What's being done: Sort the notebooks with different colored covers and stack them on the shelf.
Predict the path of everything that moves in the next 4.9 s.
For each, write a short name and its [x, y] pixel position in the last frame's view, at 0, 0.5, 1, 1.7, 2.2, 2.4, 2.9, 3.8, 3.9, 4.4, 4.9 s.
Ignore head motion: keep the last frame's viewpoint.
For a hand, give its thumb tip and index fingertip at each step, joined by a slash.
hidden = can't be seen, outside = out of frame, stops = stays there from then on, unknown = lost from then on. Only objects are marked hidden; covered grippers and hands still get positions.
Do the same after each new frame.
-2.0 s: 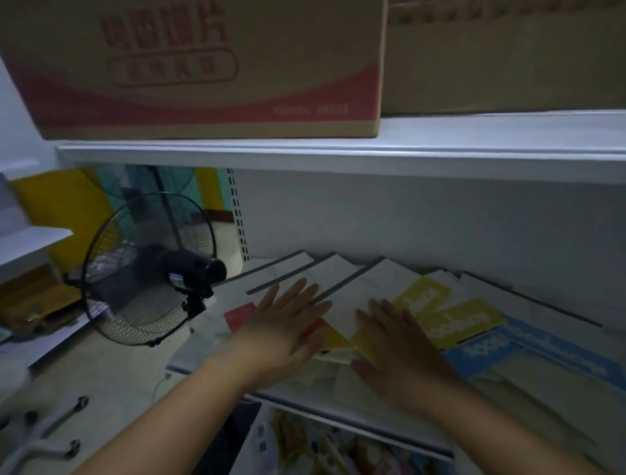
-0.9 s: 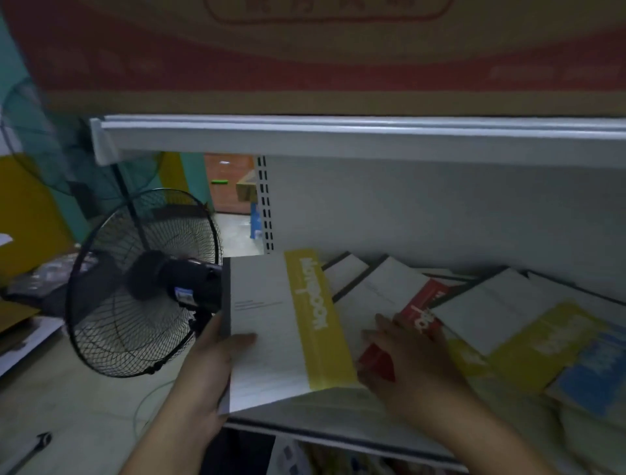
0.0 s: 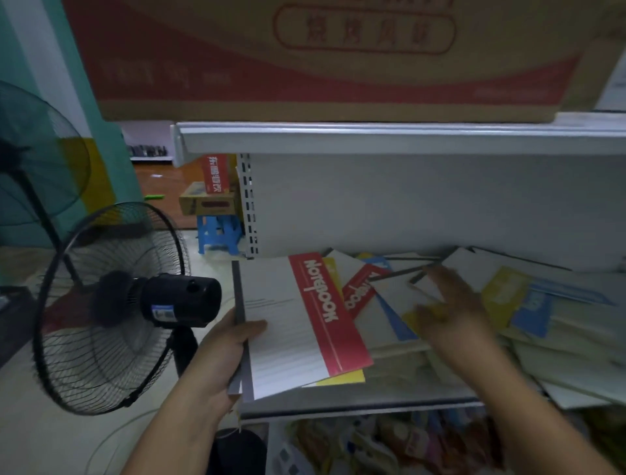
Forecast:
white notebook with yellow stripe: [308, 338] [366, 329] [538, 318] hidden hidden hidden hidden hidden hidden hidden hidden
white notebook with red stripe: [298, 323] [365, 313] [555, 337] outside outside outside hidden hidden hidden hidden hidden
white notebook with yellow stripe: [409, 299] [445, 301] [572, 309] outside outside outside outside outside outside outside hidden
left hand: [269, 327]/[276, 299] [334, 306]/[340, 281] [529, 297]/[539, 286] outside outside outside outside outside outside outside outside
right hand: [413, 302]/[420, 266] [517, 312]/[495, 287] [605, 378]/[574, 350] outside outside outside outside outside outside outside outside

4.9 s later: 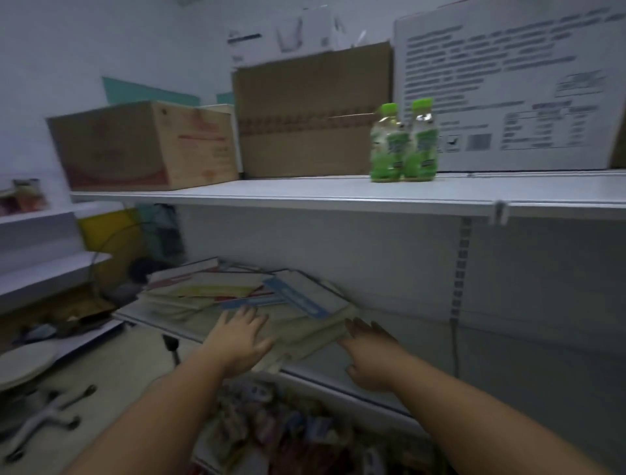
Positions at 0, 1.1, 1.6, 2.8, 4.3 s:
white notebook with blue stripe: [305, 292] [276, 297] [217, 273] [183, 281] hidden
white notebook with yellow stripe: [230, 284] [234, 282] [173, 273] [171, 266] outside
white notebook with blue stripe: hidden hidden hidden [231, 278] outside
left hand: [275, 335]/[269, 307] [246, 262]/[248, 267] [179, 260]/[208, 257] [163, 264]/[182, 256] [449, 449]/[489, 446]
right hand: [344, 359]/[333, 327] [311, 298]/[302, 299] [237, 266]/[241, 250] [236, 272]/[264, 277] outside

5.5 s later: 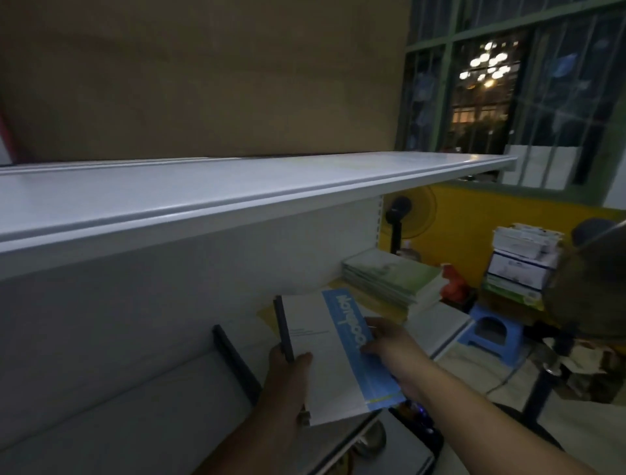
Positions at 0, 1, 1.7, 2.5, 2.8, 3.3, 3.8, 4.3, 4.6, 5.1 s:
white notebook with blue stripe: [337, 353] [337, 315] [346, 308] stops
left hand: [309, 352]/[295, 340] [342, 312]/[326, 321] [291, 300]/[279, 294] unknown
right hand: [363, 348]/[358, 324] [347, 309]/[352, 294] [318, 302]/[314, 282] unknown

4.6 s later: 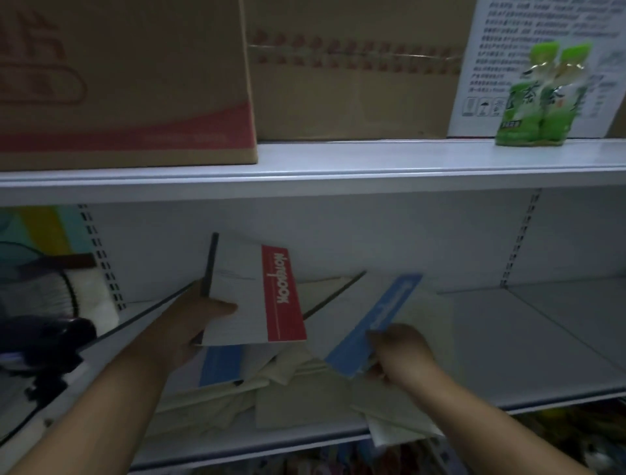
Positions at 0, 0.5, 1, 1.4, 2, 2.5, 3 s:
white notebook with red stripe: [254, 292] [156, 390] [82, 428] [99, 409] [375, 362] hidden hidden
white notebook with blue stripe: [362, 321] [176, 341] [99, 382] [117, 364] hidden hidden hidden
white notebook with red stripe: [122, 338] [165, 324] [203, 312] [247, 300] [387, 327] outside outside
left hand: [248, 305]/[244, 279] [125, 378]/[134, 342] [36, 427]/[42, 389] [58, 407]/[62, 367] [354, 350]/[352, 321] outside outside
right hand: [369, 331]/[366, 345] [220, 320]/[216, 338] [206, 311]/[235, 304] [275, 269]/[278, 256] [414, 272]/[417, 251] outside outside

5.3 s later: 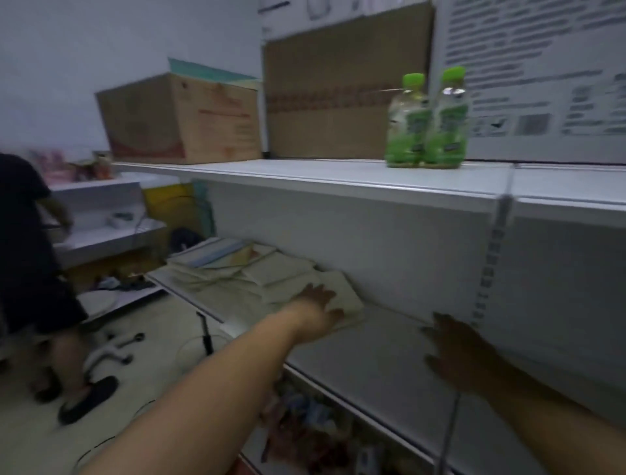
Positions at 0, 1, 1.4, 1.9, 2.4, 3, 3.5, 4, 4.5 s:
white notebook with blue stripe: [210, 254] [210, 254] [207, 253] [199, 248] [184, 257] [173, 251] hidden hidden hidden
white notebook with yellow stripe: [238, 257] [238, 257] [223, 260] [232, 256] [183, 241] [169, 247] [225, 267] [336, 362] outside
white notebook with red stripe: [244, 251] [244, 251] [244, 251] [244, 251] [244, 251] [233, 257] [233, 249] [339, 340] outside
left hand: [340, 304]/[333, 283] [166, 262]/[166, 253] [191, 246]/[189, 243] [183, 243]/[188, 240] [172, 234]/[180, 235] [162, 242]/[168, 236] [222, 234]/[227, 238] [333, 294]/[344, 329] [515, 445]/[531, 451]
right hand: [446, 372]/[435, 338] [227, 247]/[232, 240] [214, 257]/[240, 239] [218, 257]/[258, 244] [197, 237]/[199, 232] [238, 252]/[250, 255] [252, 260]/[242, 255] [357, 371]/[359, 352] outside

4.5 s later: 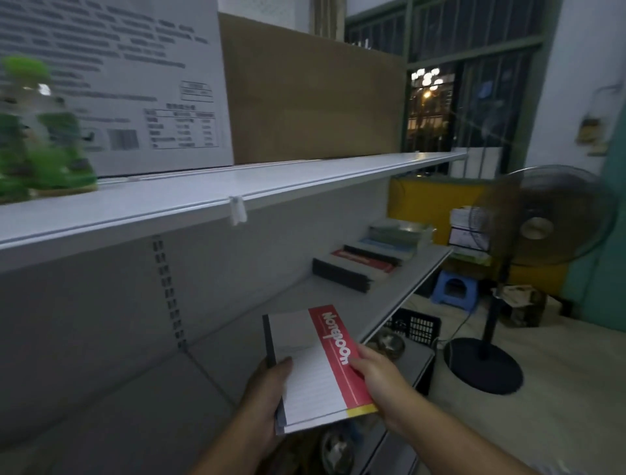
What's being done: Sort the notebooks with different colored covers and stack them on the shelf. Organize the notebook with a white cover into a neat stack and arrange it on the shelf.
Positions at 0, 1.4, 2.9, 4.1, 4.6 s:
white notebook with red stripe: [318, 365] [353, 269] hidden hidden hidden
left hand: [294, 362]/[297, 357] [347, 266]/[335, 268] outside unknown
right hand: [348, 361]/[338, 351] [358, 260]/[350, 257] outside outside unknown

